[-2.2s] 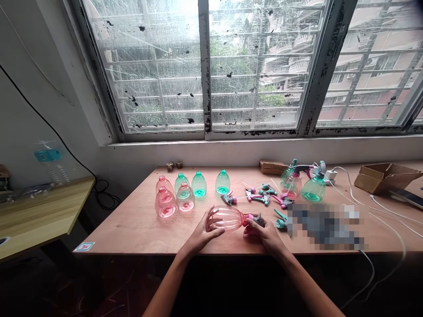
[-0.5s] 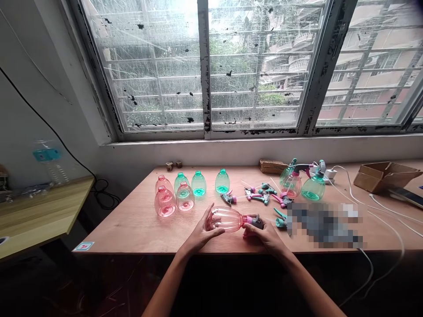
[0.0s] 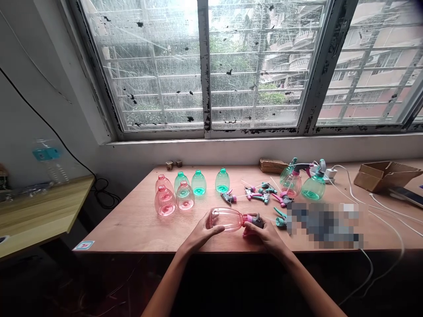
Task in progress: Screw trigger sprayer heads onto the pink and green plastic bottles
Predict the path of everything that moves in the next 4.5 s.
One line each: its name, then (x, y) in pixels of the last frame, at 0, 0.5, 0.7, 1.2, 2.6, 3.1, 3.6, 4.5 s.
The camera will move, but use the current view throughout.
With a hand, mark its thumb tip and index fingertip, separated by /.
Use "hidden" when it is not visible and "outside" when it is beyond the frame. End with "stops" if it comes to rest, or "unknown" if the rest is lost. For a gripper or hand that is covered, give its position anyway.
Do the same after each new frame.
left hand: (224, 228)/(220, 207) (224, 227)/(216, 205) (225, 229)/(216, 203) (224, 225)/(220, 208) (225, 231)/(212, 202) (224, 227)/(214, 203) (224, 226)/(218, 205) (226, 231)/(213, 202)

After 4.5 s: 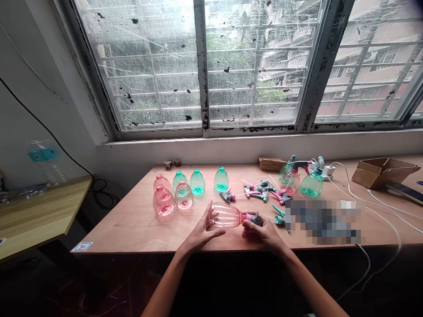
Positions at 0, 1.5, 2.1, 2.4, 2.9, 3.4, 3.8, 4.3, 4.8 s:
grey and pink trigger sprayer: (255, 220) (256, 220) (255, 219) (254, 221) (255, 220) (256, 220) (256, 220) (258, 219) (251, 229)
left hand: (224, 231)/(211, 201) (223, 226)/(212, 203) (224, 230)/(214, 201) (222, 226)/(215, 204) (222, 225)/(217, 205) (222, 226)/(215, 203) (224, 231)/(213, 201) (222, 232)/(216, 201) (209, 208)/(213, 205)
right hand: (245, 222)/(243, 216) (245, 221)/(244, 216) (245, 221)/(244, 216) (245, 222)/(243, 217) (246, 221)/(244, 217) (246, 222)/(245, 221) (246, 220)/(245, 220) (250, 217)/(247, 218) (240, 230)/(240, 230)

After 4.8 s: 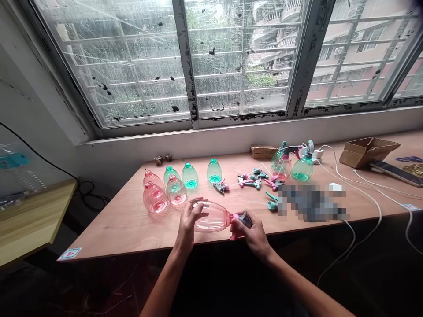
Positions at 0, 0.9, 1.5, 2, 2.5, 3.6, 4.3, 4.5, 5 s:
pink plastic bottle: (211, 217) (199, 209) (271, 185) (295, 176) (292, 175) stops
grey and pink trigger sprayer: (243, 221) (232, 186) (289, 164) (308, 157) stops
pink plastic bottle: (176, 191) (176, 191) (176, 191) (176, 191) (171, 192) hidden (212, 206) (212, 205) (208, 207)
grey and pink trigger sprayer: (221, 188) (221, 188) (221, 188) (221, 188) (221, 188) (235, 171) (240, 180) (237, 193) (236, 209)
left hand: (201, 203)/(204, 199) (188, 224)/(186, 206) (213, 211)/(204, 195) (219, 218)/(209, 201) (186, 186)/(178, 172) unknown
right hand: (233, 221)/(233, 221) (265, 221)/(233, 206) unknown

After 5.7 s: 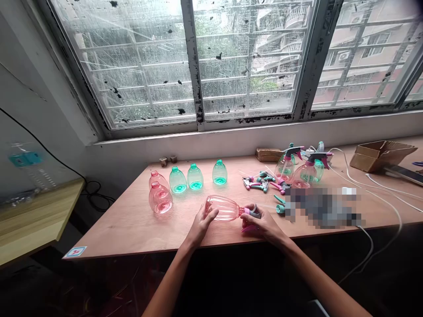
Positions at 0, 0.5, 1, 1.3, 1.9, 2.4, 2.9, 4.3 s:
left hand: (217, 209)/(218, 201) (224, 217)/(216, 198) (226, 220)/(214, 196) (224, 216)/(214, 197) (226, 221)/(214, 194) (224, 220)/(212, 195) (220, 210)/(217, 201) (224, 216)/(211, 195)

